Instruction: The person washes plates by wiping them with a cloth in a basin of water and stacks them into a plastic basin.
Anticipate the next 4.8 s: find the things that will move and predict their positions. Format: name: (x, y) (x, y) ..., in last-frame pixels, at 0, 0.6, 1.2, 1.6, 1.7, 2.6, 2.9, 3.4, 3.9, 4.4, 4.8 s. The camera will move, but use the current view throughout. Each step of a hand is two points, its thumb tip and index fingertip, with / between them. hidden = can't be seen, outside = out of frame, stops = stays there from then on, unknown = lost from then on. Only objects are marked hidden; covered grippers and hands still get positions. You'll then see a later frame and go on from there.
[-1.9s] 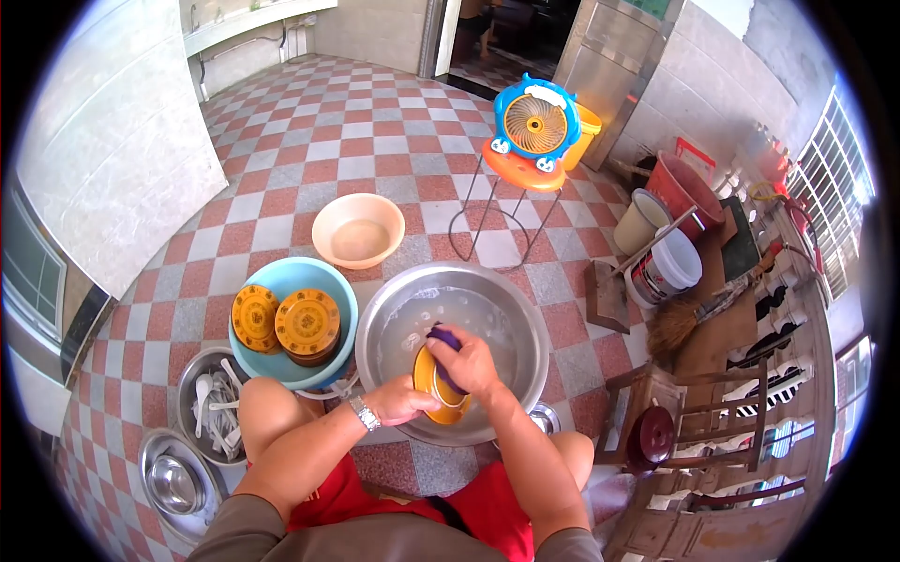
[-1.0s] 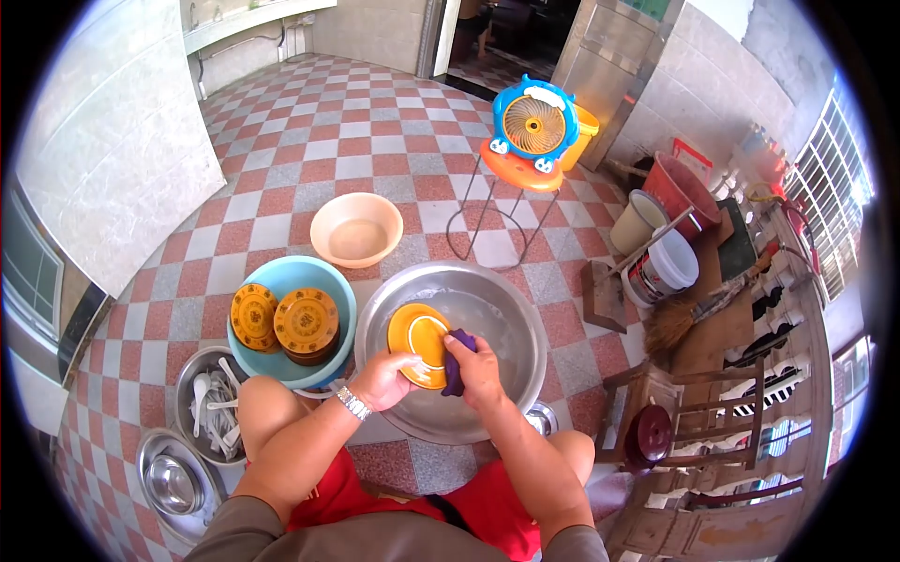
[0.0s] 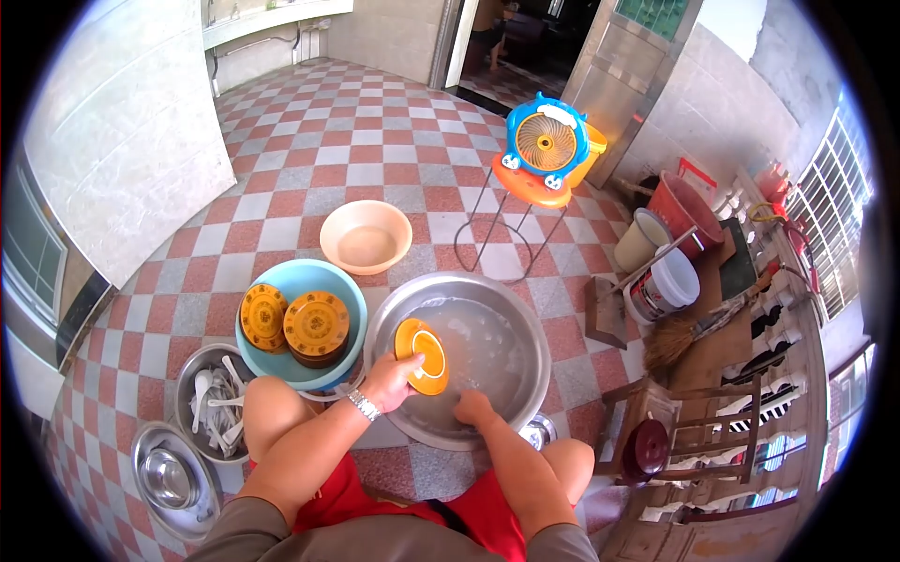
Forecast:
yellow patterned plate: (422, 357) (425, 358) (444, 370) (431, 336) (433, 338) (441, 387) (442, 402) (440, 359) (438, 350) (439, 380) (439, 408)
purple cloth: (453, 390) (446, 379) (457, 359) (446, 372) (446, 374) (453, 367) (437, 372) (462, 370) (467, 370) (463, 371) (432, 373)
left hand: (422, 355)/(429, 349) (422, 351)/(435, 351) (424, 348)/(446, 354) (421, 344)/(436, 336) (425, 349)/(436, 337) (437, 400)/(451, 384) (444, 405)/(456, 391) (443, 388)/(454, 370) (432, 368)/(446, 351) (436, 393)/(449, 377) (446, 410)/(458, 392)
right hand: (453, 405)/(458, 392) (446, 376)/(446, 357) (456, 341)/(459, 336) (456, 349)/(454, 349) (456, 350)/(455, 350) (444, 354)/(448, 343) (428, 372)/(432, 355) (472, 342)/(463, 345) (468, 343)/(463, 343) (454, 352)/(455, 350) (422, 373)/(425, 354)

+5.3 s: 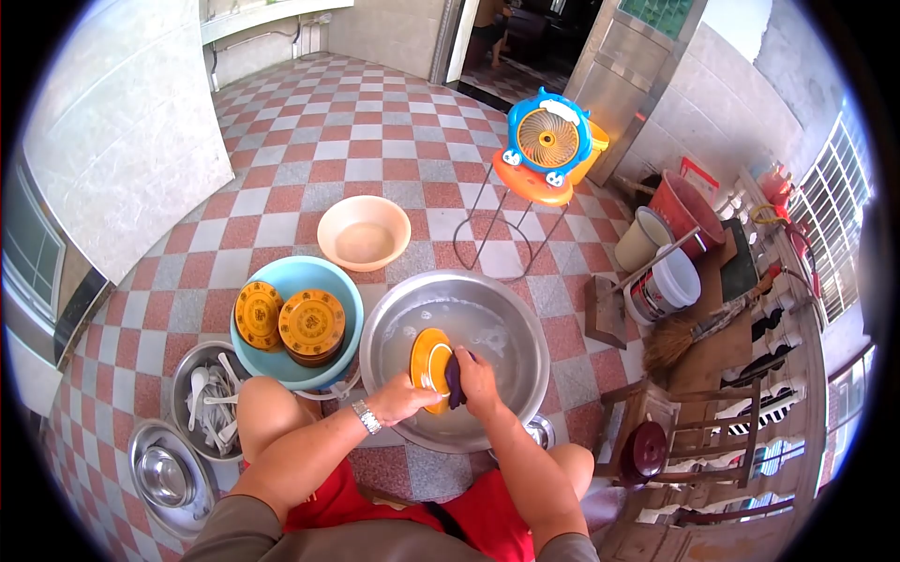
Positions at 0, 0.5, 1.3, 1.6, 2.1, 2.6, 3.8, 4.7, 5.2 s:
yellow patterned plate: (432, 370) (428, 350) (436, 383) (440, 410) (439, 375) (433, 358) (438, 413) (433, 360) (437, 386)
purple cloth: (456, 378) (448, 384) (454, 372) (432, 373) (463, 379) (459, 380) (435, 378) (459, 382) (466, 380)
left hand: (439, 398)/(447, 383) (439, 386)/(445, 366) (441, 399)/(451, 387) (447, 407)/(454, 388) (447, 401)/(455, 384) (438, 380)/(445, 355) (445, 417)/(459, 400) (434, 375)/(444, 355) (429, 387)/(444, 375)
right hand: (461, 348)/(455, 355) (458, 350)/(450, 353) (448, 353)/(451, 348) (421, 375)/(426, 356) (464, 344)/(461, 346) (461, 344)/(453, 343) (424, 376)/(425, 358) (464, 345)/(456, 348) (456, 350)/(454, 354)

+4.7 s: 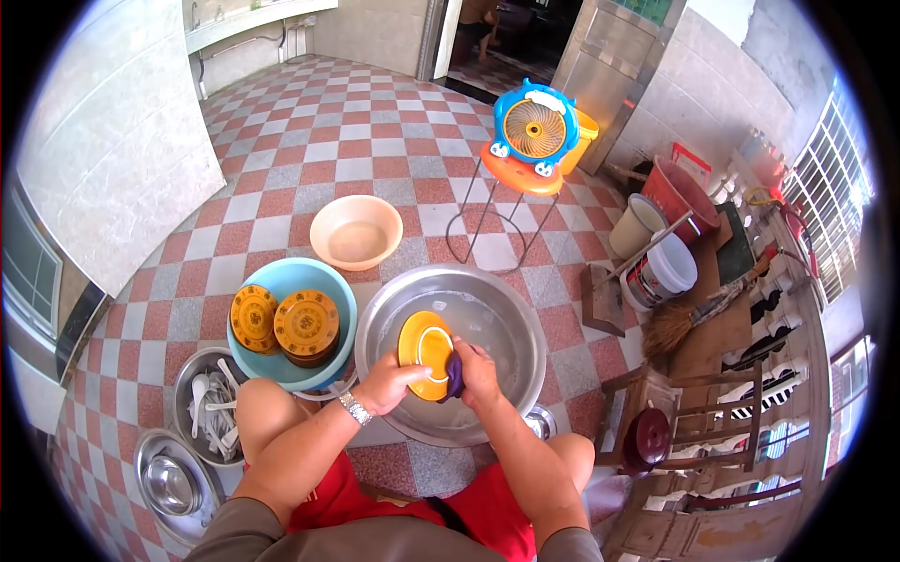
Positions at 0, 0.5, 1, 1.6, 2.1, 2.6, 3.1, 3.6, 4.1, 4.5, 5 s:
yellow patterned plate: (426, 354) (431, 380) (437, 409) (423, 354) (416, 350) (428, 379) (439, 376) (426, 349) (433, 377) (440, 409) (437, 378)
purple cloth: (454, 375) (459, 375) (429, 374) (451, 373) (431, 377) (442, 365) (468, 371) (458, 364) (467, 370) (429, 378) (459, 367)
left hand: (427, 369)/(437, 349) (423, 381)/(438, 369) (439, 409)/(453, 393) (435, 380)/(440, 360) (405, 340)/(434, 344) (432, 364)/(448, 366) (444, 385)/(450, 381) (420, 352)/(434, 343) (417, 367)/(440, 362) (441, 410)/(455, 387) (441, 399)/(452, 379)
right hand: (457, 338)/(450, 341) (449, 343)/(448, 347) (415, 373)/(417, 357) (451, 338)/(444, 344) (427, 359)/(438, 342) (431, 350)/(432, 338) (467, 336)/(459, 342) (462, 331)/(458, 333) (455, 345)/(456, 345) (418, 373)/(419, 357) (447, 339)/(447, 336)

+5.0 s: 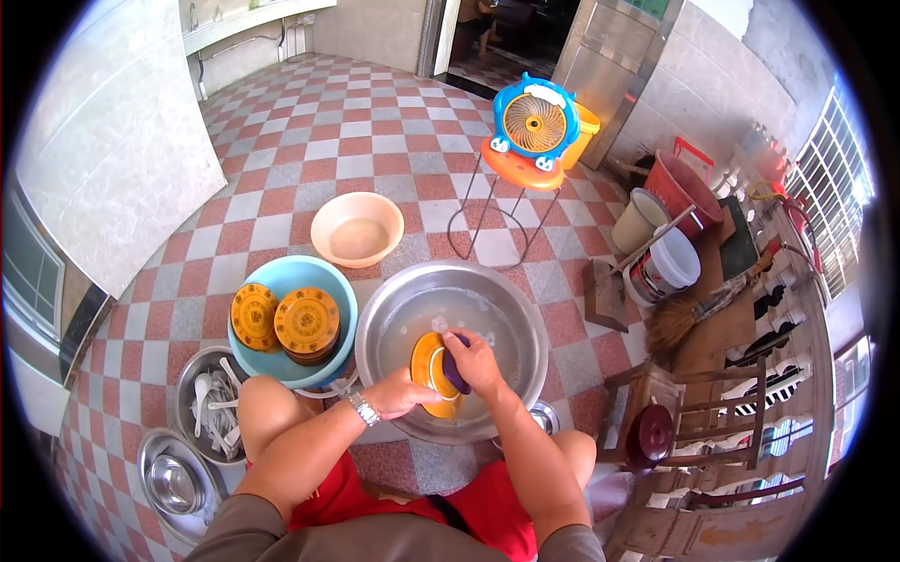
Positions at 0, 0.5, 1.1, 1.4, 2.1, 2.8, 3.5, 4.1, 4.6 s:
yellow patterned plate: (436, 375) (417, 347) (433, 377) (417, 347) (442, 365) (440, 356) (434, 351) (250, 298) (257, 317)
purple cloth: (454, 364) (439, 365) (444, 363) (451, 387) (397, 401) stops
left hand: (441, 397)/(452, 376) (405, 333)/(433, 335) (422, 355)/(443, 359) (409, 339)/(421, 346) (427, 413)/(436, 386) (425, 396)/(416, 383) (419, 350)/(411, 344) (239, 290)/(237, 281) (246, 316)/(238, 295)
right hand: (446, 336)/(447, 333) (437, 345)/(443, 335) (447, 339)/(449, 333) (451, 359)/(454, 361) (460, 366)/(458, 359) (459, 360)/(458, 358) (460, 383)/(454, 386) (452, 392)/(455, 388) (469, 380)/(473, 378)

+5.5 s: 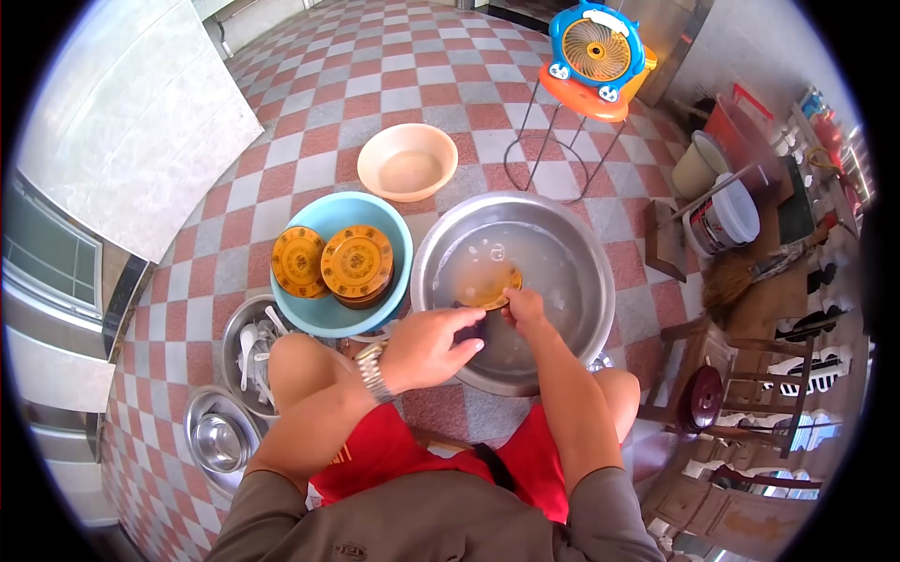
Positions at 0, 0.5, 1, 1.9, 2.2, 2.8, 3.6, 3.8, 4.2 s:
purple cloth: (467, 332) (467, 332) (456, 327) (500, 314) (522, 322) (495, 318) (490, 304) (496, 313) (511, 284)
yellow patterned plate: (489, 287) (480, 295) (452, 271) (470, 286) (478, 295) (506, 311) (496, 281) (511, 305) (502, 334)
left hand: (476, 345)/(479, 311) (471, 282)/(476, 287) (440, 275)/(442, 270) (457, 285)/(451, 284) (468, 291)/(460, 293) (477, 280)/(494, 296) (454, 265)/(476, 279) (467, 273)/(489, 282) (491, 292)/(491, 308)
right hand: (504, 288)/(504, 294) (507, 304)/(503, 311) (471, 336)/(469, 319) (504, 328)/(511, 320) (524, 305)/(524, 303) (492, 309)/(493, 297) (479, 302)/(487, 282) (481, 304)/(488, 278) (511, 274)/(512, 263)

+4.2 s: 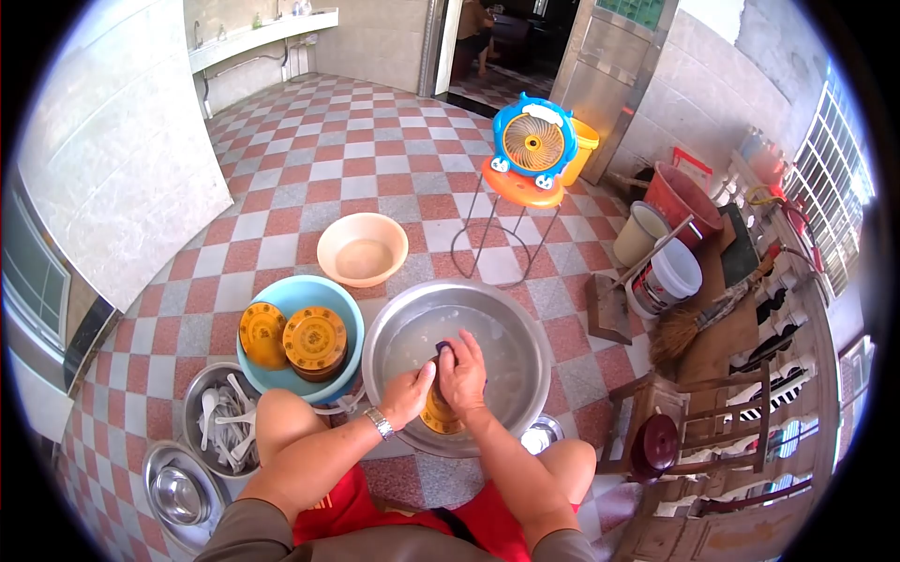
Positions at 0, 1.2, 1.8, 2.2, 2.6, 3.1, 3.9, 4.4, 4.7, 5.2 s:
purple cloth: (446, 357) (451, 376) (458, 371) (446, 391) (464, 375) (444, 369) (429, 379) (429, 366) (457, 379) (459, 404)
yellow patterned plate: (442, 400) (433, 401) (439, 391) (438, 363) (440, 378) (436, 404) (426, 361) (436, 401) (435, 382) (420, 377)
left hand: (429, 364)/(432, 380) (430, 398)/(442, 394) (431, 402)/(446, 387) (439, 389)/(445, 364) (435, 380)/(448, 373) (428, 401)/(443, 393) (405, 370)/(434, 353) (426, 396)/(444, 385) (425, 391)/(440, 377) (414, 380)/(416, 374)
right hand: (447, 349)/(448, 340) (438, 351)/(442, 359) (452, 342)/(457, 347) (469, 348)/(452, 355) (464, 341)/(463, 348) (429, 357)/(442, 358) (426, 368)/(426, 358) (426, 363)/(430, 344) (455, 357)/(457, 356) (459, 385)/(462, 383)

